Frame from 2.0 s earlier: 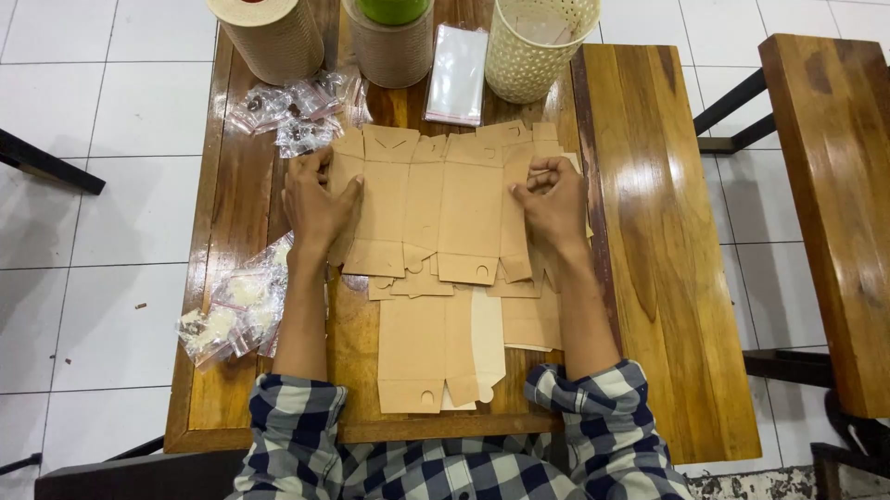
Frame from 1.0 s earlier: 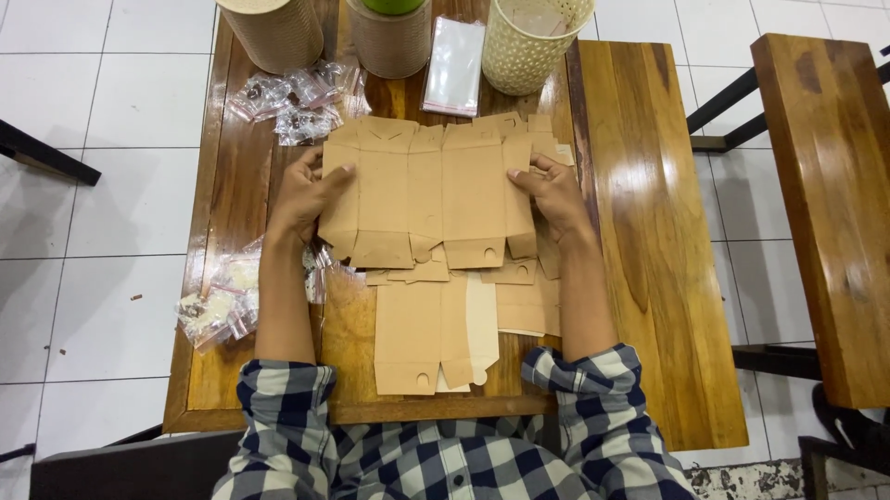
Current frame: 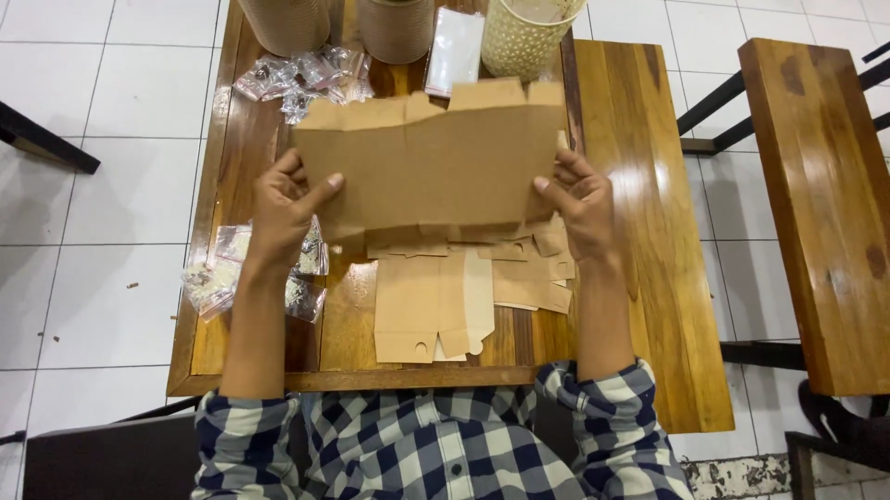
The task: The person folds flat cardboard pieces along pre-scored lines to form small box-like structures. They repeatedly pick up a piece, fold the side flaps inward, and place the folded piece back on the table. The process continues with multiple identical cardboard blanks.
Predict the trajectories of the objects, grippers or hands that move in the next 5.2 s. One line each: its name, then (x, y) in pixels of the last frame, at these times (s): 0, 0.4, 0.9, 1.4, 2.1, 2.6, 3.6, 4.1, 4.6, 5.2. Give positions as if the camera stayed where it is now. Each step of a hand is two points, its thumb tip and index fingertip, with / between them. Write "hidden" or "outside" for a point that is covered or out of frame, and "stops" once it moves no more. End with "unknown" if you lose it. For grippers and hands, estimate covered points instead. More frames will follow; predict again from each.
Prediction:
flat die-cut cardboard box blank: (428, 164) (433, 204) (426, 214) (426, 214) (412, 211) (412, 212) (395, 215) stops
left hand: (344, 179)/(327, 144) (332, 219)/(341, 213) (405, 233)/(417, 180) (471, 268)/(479, 178) (472, 267)/(478, 177) (468, 263)/(480, 176) (469, 253)/(468, 180) (467, 242)/(469, 178) stops
right hand: (538, 183)/(551, 148) (525, 206)/(520, 196) (528, 219)/(500, 207) (521, 207)/(525, 168) (498, 220)/(499, 175) (487, 226)/(486, 190) (478, 180)/(478, 152) (476, 179)/(478, 153) (475, 183)/(478, 153) (470, 225)/(475, 164)

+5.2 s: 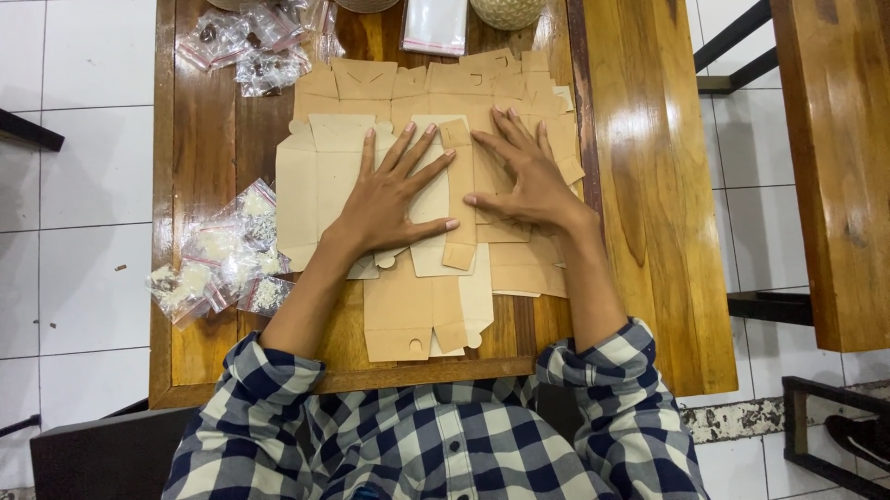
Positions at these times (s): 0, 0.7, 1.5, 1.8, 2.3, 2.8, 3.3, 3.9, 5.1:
right hand: (464, 206)/(467, 134) (461, 238)/(468, 134) (465, 151)/(479, 139) (467, 146)/(481, 137) (465, 217)/(470, 140) (465, 230)/(467, 142) (465, 168)/(472, 139) (466, 174)/(476, 133) (466, 212)/(469, 137)

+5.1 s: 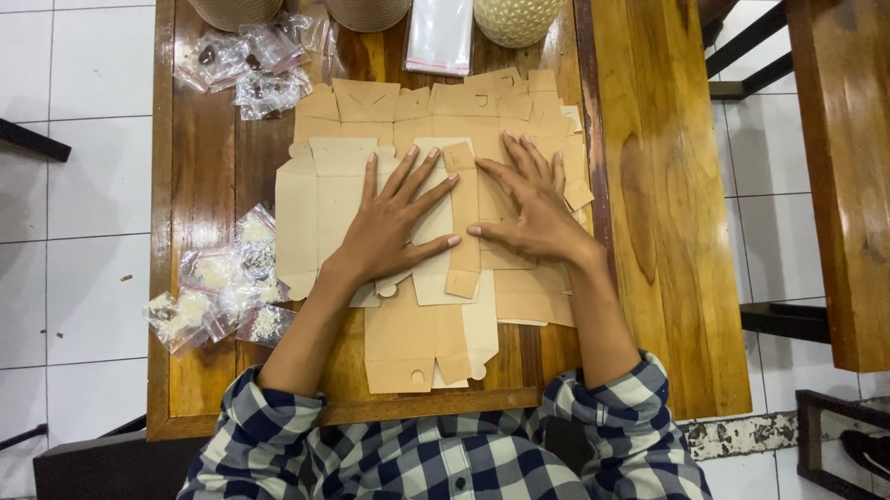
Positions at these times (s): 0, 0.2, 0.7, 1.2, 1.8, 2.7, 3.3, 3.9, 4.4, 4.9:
flat die-cut cardboard box blank: (378, 219) (378, 220) (379, 220) (380, 221) (378, 221) (405, 206) (402, 201) (386, 201) (392, 221) (382, 222)
left hand: (463, 240)/(463, 176) (463, 241)/(463, 176) (463, 242)/(463, 177) (463, 241)/(463, 177) (464, 240)/(452, 166) (374, 180)/(330, 100) (280, 170)/(266, 116) (201, 227)/(206, 187) (453, 234)/(452, 176) (469, 255)/(464, 177)
right hand: (470, 238)/(473, 162) (466, 219)/(473, 164) (472, 179)/(482, 163) (469, 215)/(477, 164) (469, 264)/(474, 162) (504, 180)/(498, 160) (514, 172)/(511, 150) (525, 185)/(508, 201) (503, 218)/(481, 202) (477, 236)/(473, 169)

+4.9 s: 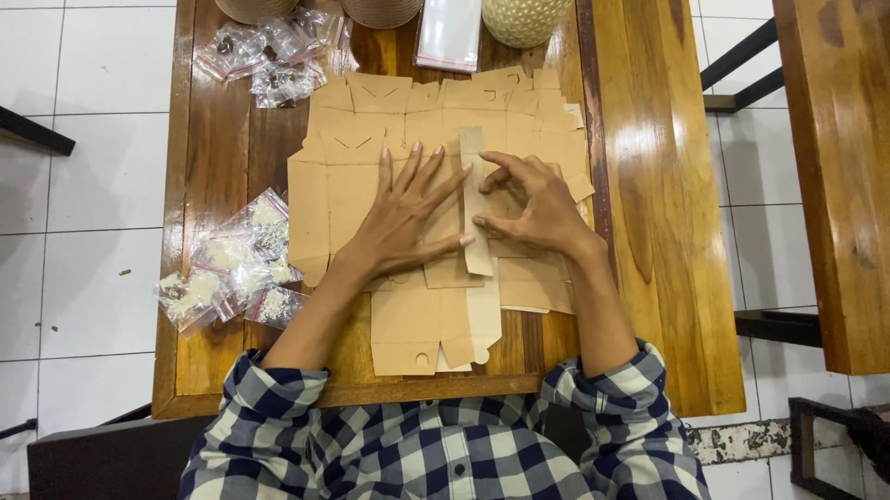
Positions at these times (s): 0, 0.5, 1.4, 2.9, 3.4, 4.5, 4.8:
left hand: (475, 241)/(471, 166) (468, 258)/(472, 187) stops
right hand: (482, 225)/(480, 158) (479, 247)/(487, 146) (479, 173)/(504, 136) (475, 204)/(498, 134) (478, 174)/(503, 136) (470, 221)/(497, 134) (473, 180)/(507, 126)

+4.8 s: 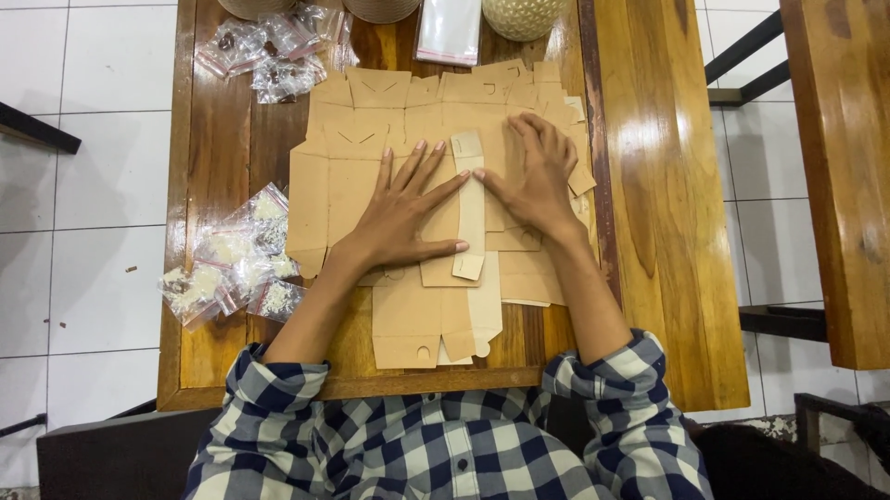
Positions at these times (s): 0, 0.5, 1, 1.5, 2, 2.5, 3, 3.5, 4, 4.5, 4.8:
left hand: (470, 252)/(471, 177) (469, 252)/(469, 176) (468, 251)/(468, 176) (468, 251)/(468, 176) (468, 252)/(468, 175) (469, 251)/(460, 163) stops
right hand: (474, 174)/(508, 119) (478, 171)/(506, 119) (474, 229)/(494, 125) (476, 240)/(494, 128) (476, 240)/(495, 130) (473, 217)/(496, 128) (476, 179)/(500, 127) (480, 170)/(502, 128) (477, 232)/(493, 134) (479, 241)/(491, 137) (475, 212)/(492, 135)

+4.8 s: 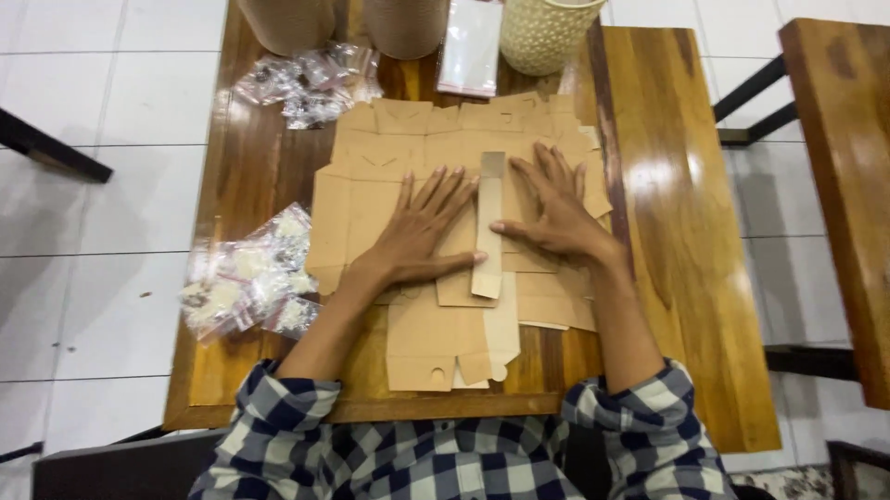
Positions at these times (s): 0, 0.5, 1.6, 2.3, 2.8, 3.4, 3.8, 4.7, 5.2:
flat die-cut cardboard box blank: (405, 226) (406, 226) (444, 127) (451, 211) (448, 207) (433, 207) stops
left hand: (485, 262)/(481, 182) (487, 247)/(486, 181) (429, 170)/(341, 112) (470, 309)/(470, 263) (465, 313)/(463, 283) (479, 317)/(484, 291) (472, 306)/(474, 290) stops
right hand: (492, 234)/(508, 161) (483, 203)/(504, 169) (600, 160)/(591, 165) (503, 299)/(490, 283) (528, 278)/(506, 293) (496, 294)/(491, 291) (482, 299)/(496, 274) (487, 283)/(514, 262) (484, 301)/(512, 264)

